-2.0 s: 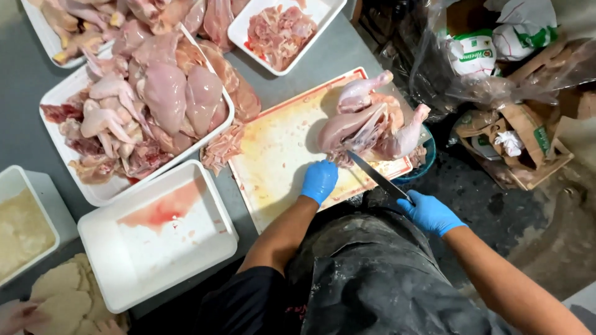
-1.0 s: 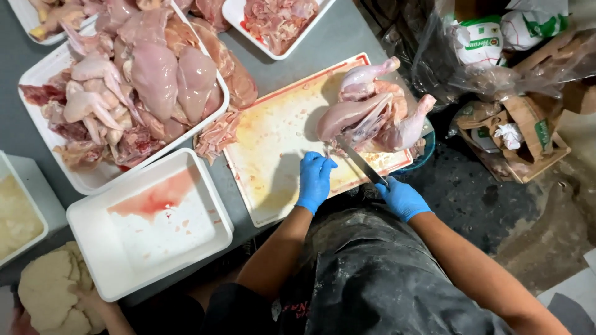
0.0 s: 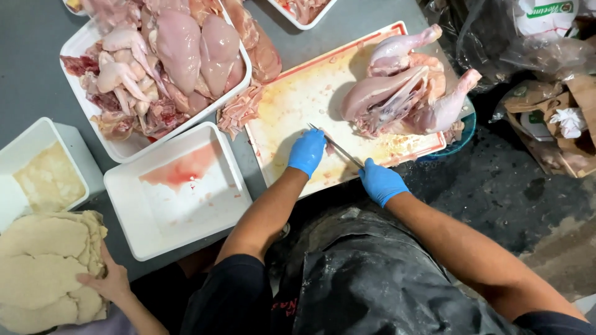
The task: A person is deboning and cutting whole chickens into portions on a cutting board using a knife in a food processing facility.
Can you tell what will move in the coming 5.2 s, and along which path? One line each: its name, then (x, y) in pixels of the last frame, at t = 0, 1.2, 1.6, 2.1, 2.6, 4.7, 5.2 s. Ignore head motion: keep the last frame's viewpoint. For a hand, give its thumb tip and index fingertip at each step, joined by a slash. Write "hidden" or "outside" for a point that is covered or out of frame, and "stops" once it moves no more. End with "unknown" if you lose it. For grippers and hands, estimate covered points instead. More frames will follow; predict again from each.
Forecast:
large kitchen knife: (343, 152) (360, 165) (349, 156) (348, 158) (345, 164) (539, 186) (536, 202)
small chicken scrap: (328, 147) (334, 150) (335, 150) (319, 145) (304, 136) hidden outside
left hand: (323, 142)/(321, 138) (324, 145)/(322, 144) (327, 147)/(324, 148) (309, 144)/(306, 150) (295, 138)/(294, 142) (322, 151)/(327, 141) outside
right hand: (360, 173)/(368, 173) (382, 186)/(391, 186) (370, 177)/(380, 175) (369, 183)/(377, 181) (373, 191)/(378, 188) (532, 210)/(534, 223) unknown

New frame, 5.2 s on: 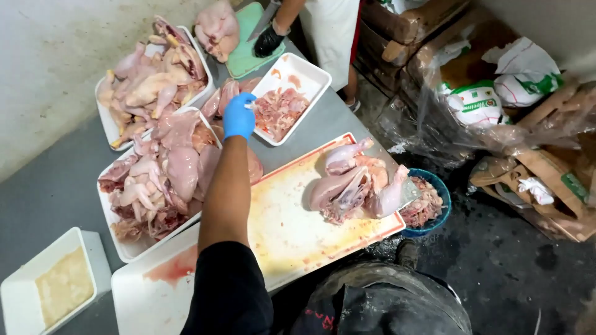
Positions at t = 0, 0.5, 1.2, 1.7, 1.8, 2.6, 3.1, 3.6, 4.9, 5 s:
large kitchen knife: (527, 277) (531, 294) (406, 205) (408, 219) (400, 217) (388, 210) (414, 228) (393, 238) (392, 205) (392, 206)
chicken carcass with legs: (359, 186) (365, 186) (355, 200) (354, 194) (354, 192) (354, 191) (357, 192) (353, 189) (356, 185) (357, 183)
left hand: (247, 110)/(254, 99) (357, 184)/(355, 171) (369, 225)/(344, 206) (355, 202)/(349, 202) (360, 201)/(350, 202) (362, 203)/(357, 201) (365, 205)/(360, 202) (364, 206)/(361, 201) (361, 198)/(357, 198) (360, 198)/(356, 197)

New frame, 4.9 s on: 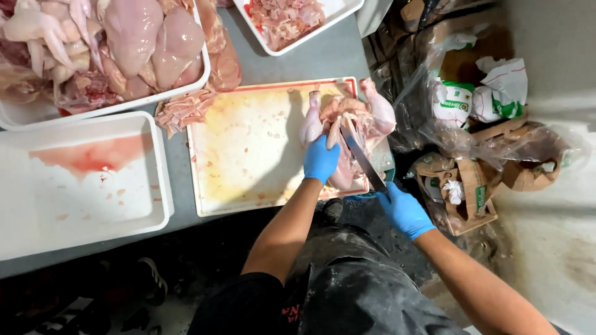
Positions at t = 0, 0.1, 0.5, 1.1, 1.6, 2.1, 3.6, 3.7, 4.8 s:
large kitchen knife: (365, 164) (365, 164) (357, 159) (367, 175) (378, 187) (359, 157) (369, 179) (371, 181) (366, 190)
left hand: (341, 146)/(334, 145) (338, 146)/(333, 144) (335, 148)/(333, 144) (338, 151)/(334, 144) (338, 154)/(333, 146) (337, 147)/(333, 148) (333, 160)/(333, 154) (333, 161)/(333, 155) (329, 165)/(330, 160)
right hand: (378, 195)/(385, 192) (378, 195)/(384, 193) (372, 186)/(377, 184) (386, 208)/(390, 202) (403, 212)/(409, 213) (372, 179)/(379, 178) (384, 202)/(389, 198) (385, 205)/(389, 200) (401, 223)/(402, 220)

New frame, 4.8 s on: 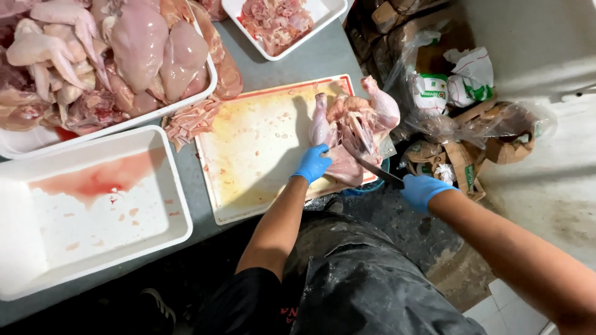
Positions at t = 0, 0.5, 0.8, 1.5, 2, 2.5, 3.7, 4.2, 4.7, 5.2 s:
large kitchen knife: (377, 172) (382, 179) (387, 179) (364, 155) (355, 179) (352, 190) (349, 195) (369, 193) (399, 144) (387, 143)
chicken carcass with legs: (354, 128) (352, 128) (353, 130) (351, 124) (351, 124) (351, 124) (351, 124) (351, 124) (348, 118) (332, 128)
boneless chicken breast fillet: (343, 166) (335, 168) (330, 171) (301, 173) (298, 174) (292, 165) (251, 154) outside outside outside
left hand: (331, 160)/(331, 154) (320, 163)/(320, 159) (306, 167)/(311, 159) (346, 175)/(325, 160) (337, 182)/(315, 159) (321, 182)/(308, 152) (249, 146)/(238, 142) (202, 24)/(188, 16) (349, 130)/(342, 122) (321, 132)/(307, 135)
right hand: (416, 196)/(415, 194) (411, 198)/(416, 201) (413, 200)/(415, 203) (391, 171)/(390, 160) (369, 196)/(372, 199) (368, 214)/(373, 215) (360, 220)/(362, 220) (375, 222)/(381, 231) (408, 176)/(412, 180) (411, 168)/(412, 168)

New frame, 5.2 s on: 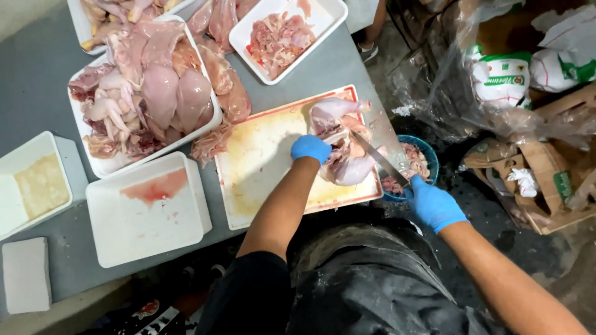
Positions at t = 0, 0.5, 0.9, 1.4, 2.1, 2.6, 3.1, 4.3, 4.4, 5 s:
large kitchen knife: (382, 162) (352, 186) (338, 187) (374, 183) (358, 166) (359, 155) (338, 153) (326, 168) (329, 181) (327, 198)
chicken carcass with legs: (341, 141) (343, 134) (346, 137) (347, 145) (346, 149) (326, 146) (330, 142) (346, 136) stops
bony chicken rib and breastbone piece: hidden hidden hidden hidden hidden (301, 158) (303, 164) (266, 169) (246, 164) (262, 153)
left hand: (329, 147)/(317, 149) (323, 147)/(318, 149) (327, 150)/(322, 151) (329, 153)/(324, 155) (322, 157)/(316, 155) (293, 166)/(293, 165) (302, 172)/(299, 166) (257, 170)/(255, 170) (244, 165)/(235, 162) (262, 150)/(256, 139)
right hand: (406, 192)/(413, 190) (352, 214)/(360, 217) (335, 209)/(344, 211) (383, 218)/(396, 223) (372, 173)/(381, 176) (377, 181)/(388, 181) (353, 196)/(366, 194) (344, 200)/(351, 200) (340, 211)/(351, 211) (334, 229)/(345, 226)

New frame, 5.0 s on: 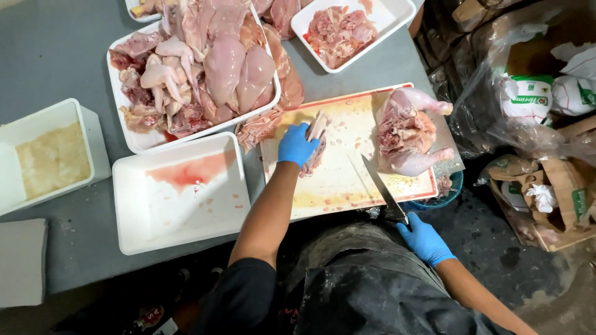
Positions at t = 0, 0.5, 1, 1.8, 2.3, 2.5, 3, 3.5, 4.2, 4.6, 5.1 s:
large kitchen knife: (386, 194) (394, 204) (369, 180) (342, 152) (372, 207) (381, 202) (372, 197) (358, 193) (405, 208) (403, 208) (381, 194)
bony chicken rib and breastbone piece: (313, 144) (324, 157) (328, 158) (327, 176) (326, 176) (330, 179) (332, 180) (331, 176) (336, 179) (340, 170) (338, 172)
left hand: (317, 141)/(309, 129) (290, 175)/(280, 172) (336, 151)/(332, 145) (332, 157)/(328, 157) (328, 155)/(323, 155) (332, 169)/(325, 165) (327, 165)/(332, 162) (344, 155)/(343, 154) (353, 183)/(335, 153) (352, 177)/(334, 146) (335, 194)/(322, 166)
right hand: (395, 225)/(403, 224) (399, 233)/(407, 234) (381, 205)/(383, 210) (350, 171)/(356, 186) (394, 223)/(413, 233) (398, 223)/(396, 230) (387, 218)/(388, 231) (367, 208)/(375, 223) (414, 237)/(405, 242) (412, 236)/(406, 240) (393, 220)/(395, 219)

